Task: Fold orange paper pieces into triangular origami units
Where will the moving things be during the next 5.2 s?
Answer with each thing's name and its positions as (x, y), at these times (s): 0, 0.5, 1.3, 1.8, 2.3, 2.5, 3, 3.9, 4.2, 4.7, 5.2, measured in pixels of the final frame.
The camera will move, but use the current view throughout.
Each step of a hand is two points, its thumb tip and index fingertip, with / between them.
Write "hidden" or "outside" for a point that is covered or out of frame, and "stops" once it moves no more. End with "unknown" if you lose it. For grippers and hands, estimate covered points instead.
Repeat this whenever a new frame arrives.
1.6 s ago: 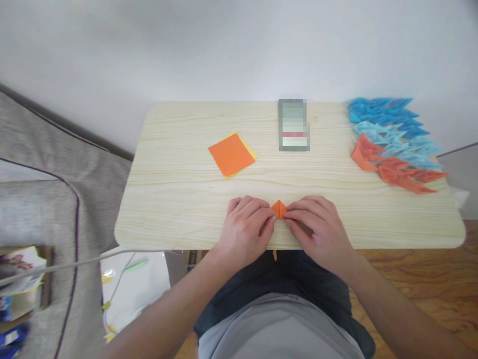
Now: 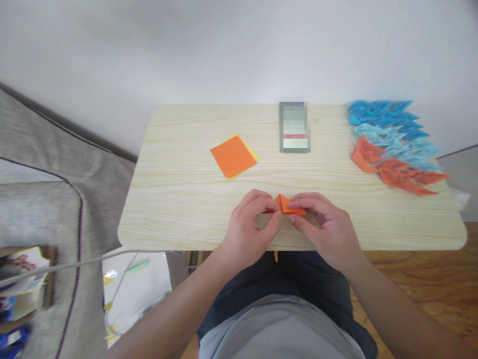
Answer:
left hand: (277, 214)/(282, 215) (280, 213)/(285, 214) (283, 214)/(283, 209) (285, 216)/(283, 205) (281, 215)/(282, 205) (279, 216)/(283, 208) (280, 218)/(287, 212) (277, 215)/(283, 213) (276, 212)/(276, 213) (272, 211)/(271, 211) (268, 209)/(267, 209)
right hand: (292, 216)/(289, 208) (291, 218)/(292, 206) (293, 217)/(294, 203) (292, 217)/(294, 203) (289, 217)/(293, 204) (288, 217)/(293, 205) (294, 213)/(293, 208) (293, 217)/(288, 216) (294, 215)/(295, 215) (296, 212)/(302, 217) (300, 213)/(301, 212)

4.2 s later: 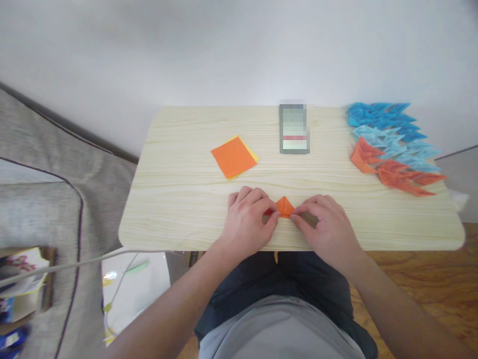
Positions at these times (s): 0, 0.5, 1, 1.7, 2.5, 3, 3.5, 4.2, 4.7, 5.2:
folded orange paper: (285, 208) (284, 209) (285, 208) (284, 208) (285, 208) (291, 210) (297, 212) (296, 197) (287, 206) (286, 206)
left hand: (276, 213)/(276, 213) (273, 211)/(271, 212) (268, 209)/(267, 209) (264, 208)/(275, 206) (270, 211)/(279, 216) (284, 211)/(296, 206) (286, 209)/(299, 204) (295, 200)/(296, 198) (280, 214)/(280, 215) (272, 213)/(270, 215)
right hand: (294, 216)/(294, 215) (296, 212)/(302, 217) (300, 214)/(301, 213) (304, 222)/(286, 216) (305, 221)/(292, 217) (304, 233)/(296, 218) (310, 228)/(303, 219) (310, 205)/(307, 204) (301, 217)/(297, 214) (301, 215)/(299, 213)

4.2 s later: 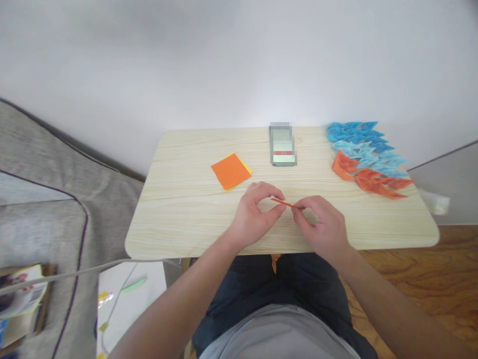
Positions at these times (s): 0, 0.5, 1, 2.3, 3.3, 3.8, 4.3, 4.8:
folded orange paper: (284, 202) (278, 211) stops
left hand: (283, 205)/(283, 203) (272, 219)/(272, 220) (264, 218)/(263, 220) (270, 214)/(264, 217) (271, 213)/(265, 217) (271, 214)/(262, 216) (268, 212)/(273, 210) (266, 215)/(273, 210)
right hand: (297, 209)/(294, 208) (291, 221)/(287, 219) (291, 219)/(289, 218) (288, 212)/(292, 215) (287, 213)/(293, 214) (287, 213)/(295, 215) (294, 213)/(293, 211) (280, 216)/(288, 205)

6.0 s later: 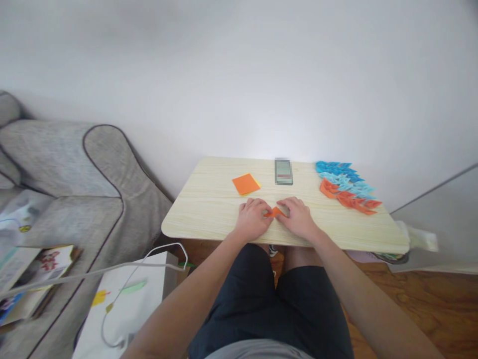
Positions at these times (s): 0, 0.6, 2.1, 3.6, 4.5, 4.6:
folded orange paper: (276, 212) (279, 186) (283, 126) (285, 121) stops
left hand: (272, 217)/(272, 214) (271, 187)/(271, 182) (284, 117)/(281, 121) (283, 115)/(281, 114) (283, 115)/(278, 118) (282, 116)/(278, 121)
right hand: (279, 214)/(278, 205) (279, 189)/(279, 185) (285, 124)/(285, 127) (289, 119)/(284, 117) stops

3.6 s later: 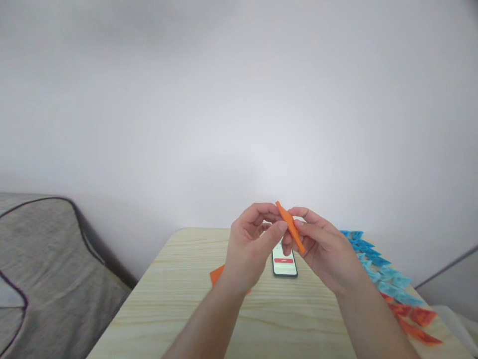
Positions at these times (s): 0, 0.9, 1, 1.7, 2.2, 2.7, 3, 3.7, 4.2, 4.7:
left hand: (288, 223)/(284, 216) (287, 221)/(280, 220) (286, 220)/(280, 224) (287, 220)/(286, 222) (291, 225)/(287, 221) (287, 223)/(288, 218) (287, 223)/(287, 219) (286, 220)/(289, 218) (281, 227)/(285, 223) (282, 227)/(294, 228)

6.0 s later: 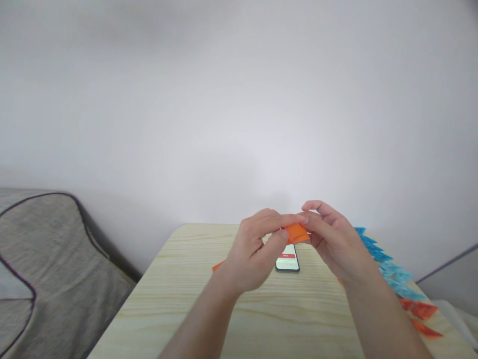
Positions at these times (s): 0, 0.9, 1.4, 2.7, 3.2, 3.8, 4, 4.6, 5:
folded orange paper: (297, 232) (297, 227) (301, 230) (301, 237) (303, 233) (302, 224) (300, 226) (300, 233) (300, 236)
left hand: (285, 229)/(308, 222) (284, 223)/(289, 223) (288, 227)/(293, 233) (290, 228)/(289, 241) (297, 232)/(292, 240) (293, 230)/(294, 223) (292, 228)/(293, 216) (292, 228)/(294, 221) (292, 230)/(295, 236)
right hand: (302, 219)/(305, 210) (302, 218)/(299, 221) (296, 230)/(293, 226) (297, 230)/(293, 233) (303, 221)/(299, 228) (307, 220)/(306, 221) (301, 224)/(301, 217) (300, 224)/(300, 225) (301, 226)/(301, 228)

